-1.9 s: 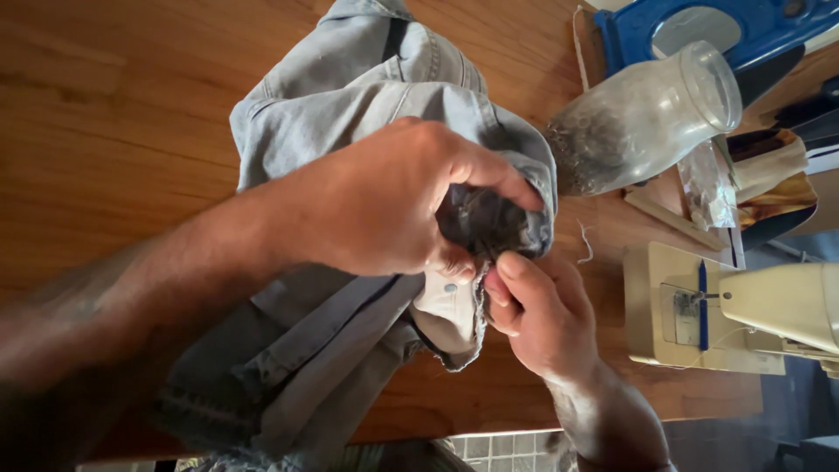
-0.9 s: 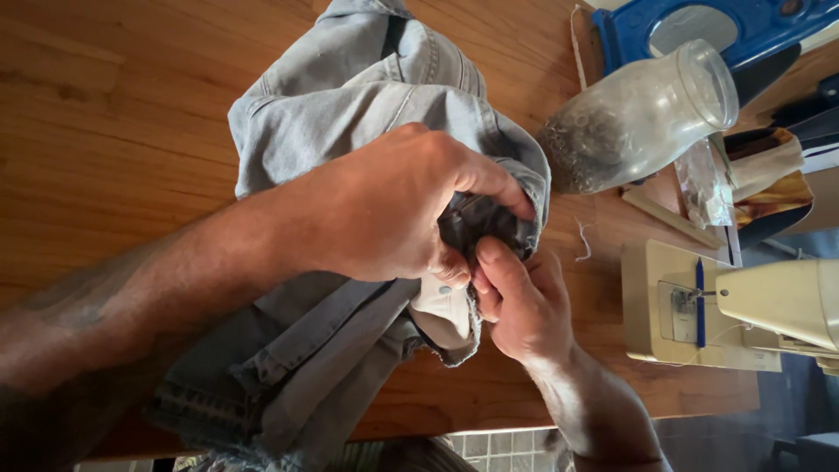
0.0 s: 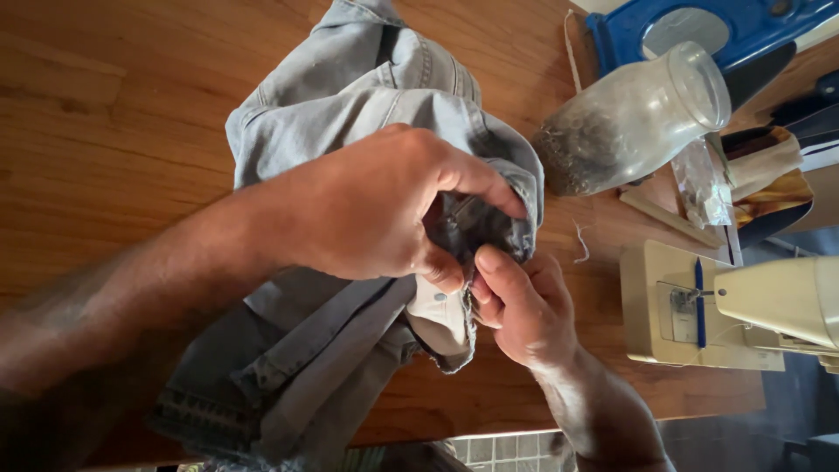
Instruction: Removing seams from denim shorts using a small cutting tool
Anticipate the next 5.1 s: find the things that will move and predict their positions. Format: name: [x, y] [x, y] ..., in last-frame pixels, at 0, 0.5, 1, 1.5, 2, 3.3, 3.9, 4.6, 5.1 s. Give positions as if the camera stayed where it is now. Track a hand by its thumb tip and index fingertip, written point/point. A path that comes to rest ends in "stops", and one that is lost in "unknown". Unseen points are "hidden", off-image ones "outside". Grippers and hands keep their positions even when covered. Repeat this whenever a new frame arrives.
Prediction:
light gray denim shorts: [361, 269] [363, 268] [363, 266] [385, 253] [380, 251] stops
blue-handled thread snips: hidden hidden [523, 269] [525, 244] [528, 262] [501, 246] [495, 249] [496, 251] [501, 258]
left hand: [453, 292]/[523, 219] [450, 292]/[522, 223] [467, 265]/[537, 210] [502, 263]/[534, 217] [491, 273]/[531, 218] [494, 237]/[515, 223] stops
right hand: [487, 256]/[487, 302] [483, 258]/[487, 304] [549, 280]/[499, 309] [547, 272]/[542, 240] [515, 263]/[535, 231] [526, 249]/[505, 300] [516, 245]/[516, 301] [516, 248]/[526, 294] [527, 250]/[534, 306]

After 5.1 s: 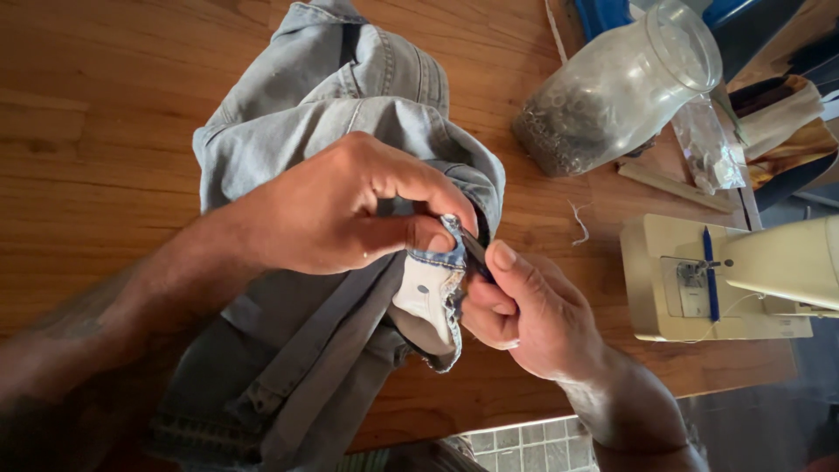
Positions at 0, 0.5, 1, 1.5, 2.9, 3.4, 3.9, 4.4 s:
blue-handled thread snips: [477, 257] [457, 241] [471, 255] [470, 252] [486, 243] [488, 238] [519, 242] [561, 247]
left hand: [451, 244]/[478, 225] [443, 241]/[456, 230] [444, 235]/[469, 223] [445, 238]/[469, 229] [464, 233]/[469, 206] [476, 230]/[475, 219] [471, 244]/[458, 240] [459, 230]/[457, 222]
right hand: [501, 247]/[517, 303] [482, 250]/[500, 301] [497, 253]/[508, 311] [492, 247]/[506, 307] [508, 243]/[502, 299] [508, 235]/[498, 290] [499, 239]/[510, 287] [586, 270]/[541, 294]

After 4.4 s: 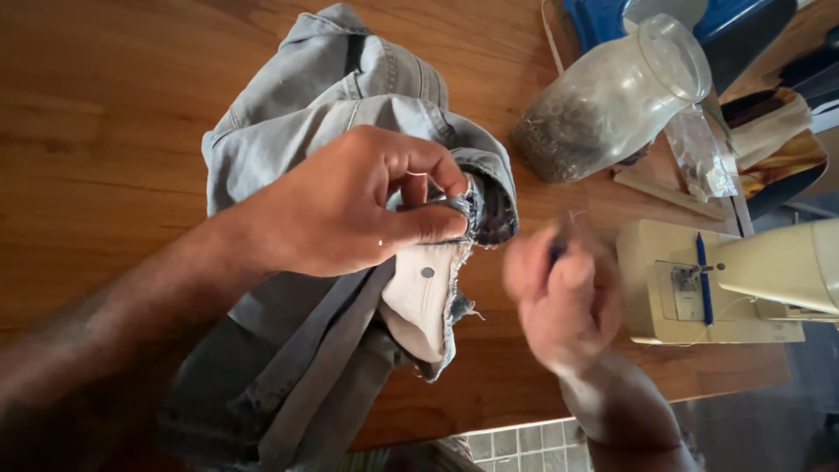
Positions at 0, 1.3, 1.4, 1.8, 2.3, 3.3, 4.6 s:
light gray denim shorts: [347, 269] [352, 244] [355, 244] [356, 252] [352, 245] stops
blue-handled thread snips: [557, 245] [559, 238] [559, 242] [540, 268] [560, 240] [576, 224] [539, 234]
left hand: [460, 229]/[458, 222] [477, 252]/[487, 207] [474, 233]/[490, 208] [475, 232]/[481, 202] [474, 227]/[483, 208] [475, 224]/[484, 228] [472, 212]/[472, 201]
right hand: [581, 266]/[538, 291] [517, 215]/[512, 219] [513, 221]/[513, 224] [544, 271]/[517, 307] [509, 229]/[509, 242] [521, 209]/[521, 218] [496, 238]/[510, 217]

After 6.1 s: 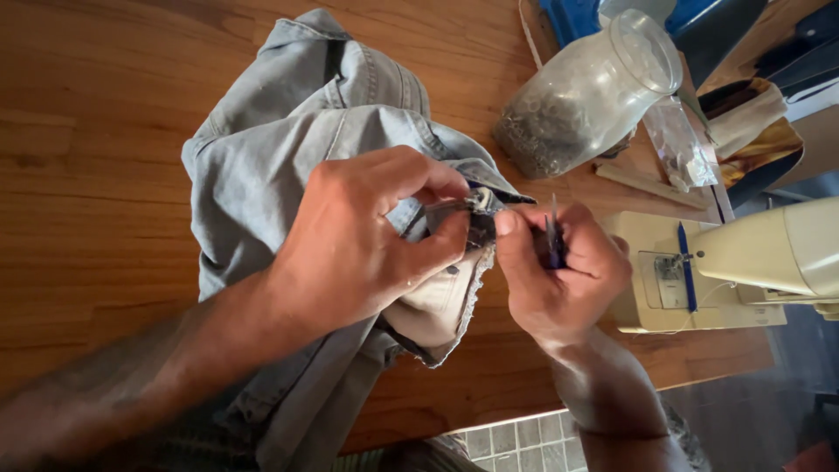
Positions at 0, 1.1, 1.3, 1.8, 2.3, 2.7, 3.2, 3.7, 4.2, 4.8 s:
blue-handled thread snips: [553, 236] [514, 245] [513, 244] [501, 227] [530, 222] [538, 225] [537, 235] [556, 195] [510, 246] [484, 227]
left hand: [455, 212]/[463, 198] [457, 207]/[413, 188] [461, 210]/[418, 193] [456, 199]/[410, 180] [464, 235]/[416, 208] [449, 225]/[434, 211] [467, 263]/[439, 217] [477, 265]/[427, 219] [470, 223]/[489, 168] [471, 231]/[492, 182]
right hand: [509, 216]/[516, 230] [539, 245]/[515, 284] [532, 245]/[525, 304] [515, 228]/[525, 287] [482, 227]/[490, 200] [498, 217]/[502, 234] [506, 224]/[504, 211] [534, 179]/[534, 173] [533, 266]/[501, 275] [503, 239]/[502, 282]

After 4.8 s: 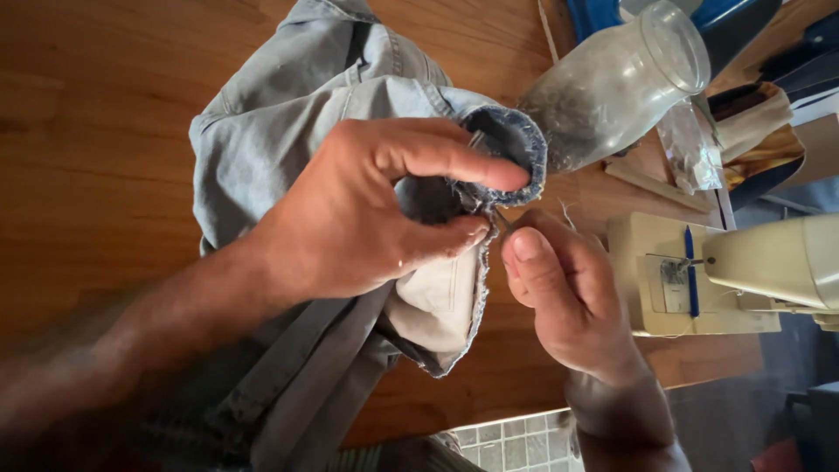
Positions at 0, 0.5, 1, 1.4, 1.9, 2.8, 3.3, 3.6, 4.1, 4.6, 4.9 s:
light gray denim shorts: [347, 243] [348, 246] [349, 256] [391, 273] [406, 268] [421, 261] [437, 246] [416, 224] [396, 226] [399, 223] [405, 219]
blue-handled thread snips: [503, 224] [637, 263] [566, 234] [578, 246] [619, 214] [594, 204] [615, 244] [562, 276] [493, 318] [490, 308] [486, 315]
left hand: [493, 229]/[523, 178] [463, 225]/[540, 144] [473, 252]/[582, 166] [511, 216]/[574, 183] [463, 310]/[505, 191] [486, 324]/[549, 233] [504, 320]/[537, 253] [499, 301]/[535, 254] [492, 334]/[545, 273] [490, 327]/[541, 262] [485, 330]/[539, 262]
right hand: [525, 239]/[518, 283] [568, 240]/[615, 271] [502, 253]/[548, 236] [513, 245]/[568, 246] [518, 272]/[588, 245] [530, 280]/[581, 240] [595, 259]/[591, 248] [564, 343]/[506, 352] [516, 327]/[485, 358] [507, 325]/[499, 362] [505, 326]/[489, 362]

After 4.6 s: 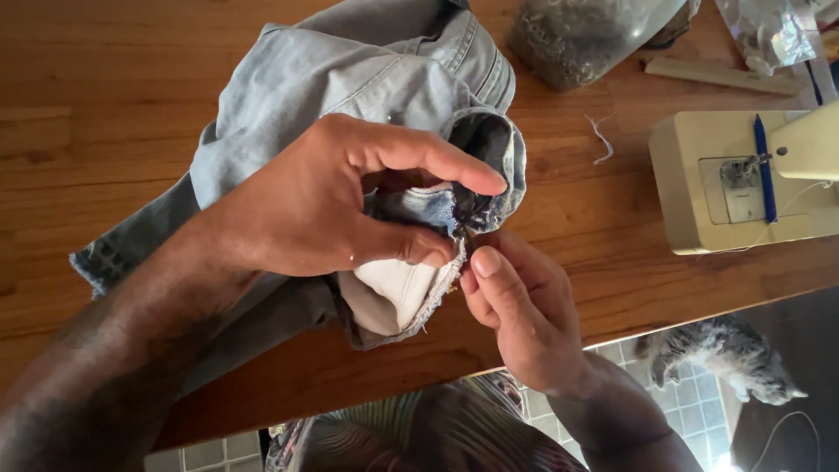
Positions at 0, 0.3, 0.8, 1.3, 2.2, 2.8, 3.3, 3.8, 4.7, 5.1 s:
light gray denim shorts: [334, 170] [340, 166] [343, 162] [337, 160] [371, 151] [346, 160] [333, 158] [328, 158] [332, 154] [324, 156]
blue-handled thread snips: [469, 243] [467, 250] [469, 249] [479, 274] [479, 260] [475, 254] hidden hidden hidden [535, 275]
left hand: [452, 261]/[496, 184] [450, 265]/[494, 185] [451, 230]/[482, 163] [465, 220]/[471, 134] [475, 229]/[462, 165] [458, 228]/[431, 172] [490, 253]/[468, 182] [494, 249]/[487, 227] [494, 244]/[460, 265] [457, 238]/[424, 250]
right hand: [485, 258]/[488, 296] [484, 259]/[479, 297] [485, 259]/[471, 299] [478, 259]/[478, 304] [490, 267]/[476, 310] [489, 270]/[466, 305] [495, 267]/[476, 288] [494, 259]/[481, 297] [483, 272]/[512, 241] [531, 280]/[491, 280]

